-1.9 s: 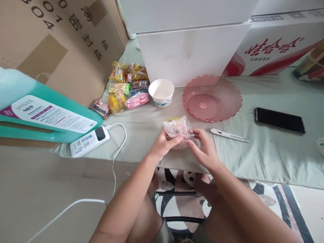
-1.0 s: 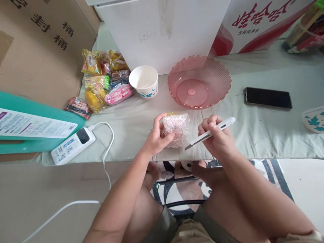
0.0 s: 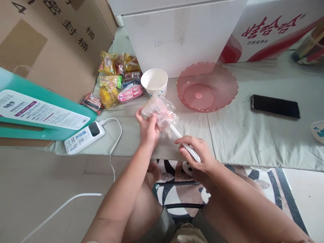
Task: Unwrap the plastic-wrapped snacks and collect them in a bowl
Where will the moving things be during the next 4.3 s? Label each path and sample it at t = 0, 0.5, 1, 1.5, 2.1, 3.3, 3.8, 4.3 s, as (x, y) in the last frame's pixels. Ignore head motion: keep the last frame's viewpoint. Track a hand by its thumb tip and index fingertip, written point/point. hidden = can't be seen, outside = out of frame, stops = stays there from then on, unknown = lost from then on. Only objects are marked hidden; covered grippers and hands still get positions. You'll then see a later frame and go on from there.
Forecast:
white utility knife: (183, 142) (190, 128) (200, 119) stops
yellow and pink snack packets: (158, 113) (153, 111) (166, 124) (174, 127) (171, 130) (173, 131) (183, 114) (201, 95)
clear plastic wrap: (160, 113) (153, 113) (169, 124) (181, 130) (170, 127) (169, 131) (153, 128) (156, 115)
left hand: (155, 112)/(145, 109) (149, 112)/(136, 112) (158, 122)/(152, 121) (171, 130)/(169, 125) (136, 118)/(132, 117) (161, 141)/(156, 147) (133, 129)/(133, 133) (136, 120)/(137, 133)
right hand: (180, 148)/(177, 145) (187, 136)/(182, 128) (187, 136)/(184, 124) (194, 134)/(190, 137) (207, 129)/(202, 131) (175, 144)/(174, 136) (182, 131)/(184, 117) (205, 108)/(212, 88)

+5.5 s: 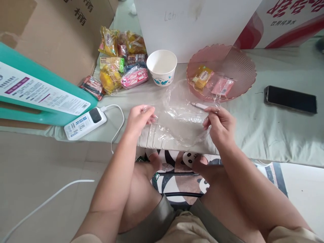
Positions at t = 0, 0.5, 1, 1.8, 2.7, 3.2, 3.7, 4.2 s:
clear plastic wrap: (182, 116) (174, 112) (179, 120) (172, 124) (174, 134) (167, 138) (171, 133) (187, 129)
left hand: (152, 107)/(152, 109) (137, 107)/(137, 105) (139, 109)/(140, 111) (144, 122)/(139, 113) (142, 130)/(145, 136) (159, 132)/(158, 120) (169, 126)/(158, 124) (176, 124)/(169, 111)
right hand: (210, 113)/(204, 112) (212, 112)/(208, 113) (217, 116)/(221, 115) (196, 115)/(203, 104) (208, 121)/(204, 123) (188, 132)/(182, 130) (205, 121)/(207, 112) (201, 127)/(199, 110)

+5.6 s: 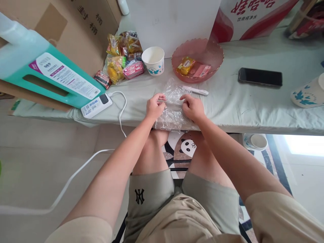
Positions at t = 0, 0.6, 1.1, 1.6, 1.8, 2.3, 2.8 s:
clear plastic wrap: (173, 107) (172, 113) (180, 140) (178, 137) (178, 140) (177, 143) (191, 133)
left hand: (162, 105)/(165, 98) (160, 111)/(159, 113) (168, 128)/(169, 132) (171, 138)/(171, 137) (166, 133)/(167, 137) (168, 139)/(168, 133) (186, 136)/(192, 131)
right hand: (185, 105)/(179, 101) (186, 118)/(185, 118) (191, 134)/(187, 130) (185, 136)/(185, 136) (190, 136)/(186, 139) (180, 148)/(182, 146) unknown

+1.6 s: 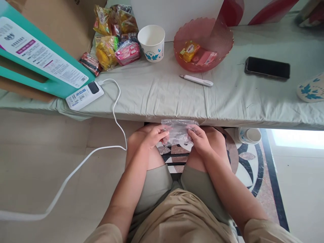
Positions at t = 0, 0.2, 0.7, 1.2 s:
clear plastic wrap: (178, 132) (179, 136) (177, 138) (194, 127)
left hand: (172, 133)/(172, 132) (166, 128)/(167, 132) (168, 134)/(168, 127) (188, 131)/(195, 126)
right hand: (186, 131)/(186, 131) (192, 131)/(188, 134) (181, 144)/(182, 141) unknown

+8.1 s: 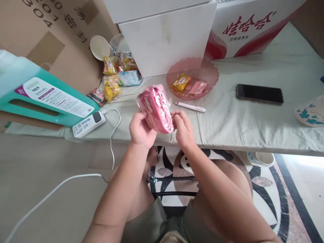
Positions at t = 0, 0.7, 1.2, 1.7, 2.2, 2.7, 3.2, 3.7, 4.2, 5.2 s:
white utility knife: (190, 107) (190, 107) (193, 113) (195, 115) (198, 117) (205, 109) (200, 119) stops
bundle of bright pink snack packets: (156, 109) (182, 122) (170, 125) (173, 129) (174, 136) (171, 128) (170, 121) (163, 119) (168, 125) (171, 121)
clear plastic wrap: (156, 109) (181, 121) (170, 125) (174, 129) (176, 135) (172, 127) (171, 122) (168, 129) (176, 127) (174, 121)
left hand: (149, 109)/(151, 110) (183, 126)/(180, 117) (173, 124)/(169, 115) (175, 121)/(175, 120) (179, 123)/(179, 126) (164, 118)/(168, 116) (172, 124)/(168, 111) (157, 109)/(154, 105) (163, 120)/(161, 113) (147, 115)/(146, 115)
right hand: (174, 117)/(169, 117) (184, 121)/(182, 120) (196, 117)/(194, 112) unknown

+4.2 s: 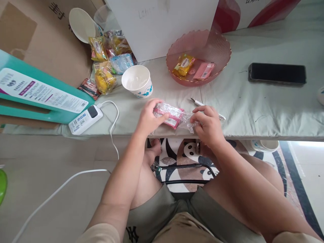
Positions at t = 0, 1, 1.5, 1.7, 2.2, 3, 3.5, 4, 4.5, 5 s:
bundle of bright pink snack packets: (170, 115) (173, 112) (171, 112) (172, 113) (169, 116) (171, 119) (187, 113) (198, 62) stops
clear plastic wrap: (180, 118) (177, 111) (178, 111) (177, 113) (174, 106) (161, 119) (171, 108) (168, 120) (168, 133) (184, 114)
left hand: (165, 111)/(162, 104) (146, 106)/(145, 106) (157, 108)/(154, 107) (150, 102)/(148, 106) (147, 90)/(144, 100) (150, 90)/(148, 104) (145, 91)/(140, 99) (145, 96)/(140, 103) (158, 122)/(156, 121) unknown
right hand: (198, 123)/(190, 123) (212, 111)/(203, 109) (197, 110)/(193, 108) (215, 97)/(209, 96) (176, 120)/(171, 115) (177, 125)/(173, 105) (189, 125)/(194, 113) (229, 51)/(232, 48) (181, 121)/(180, 124) (209, 106)/(205, 107)

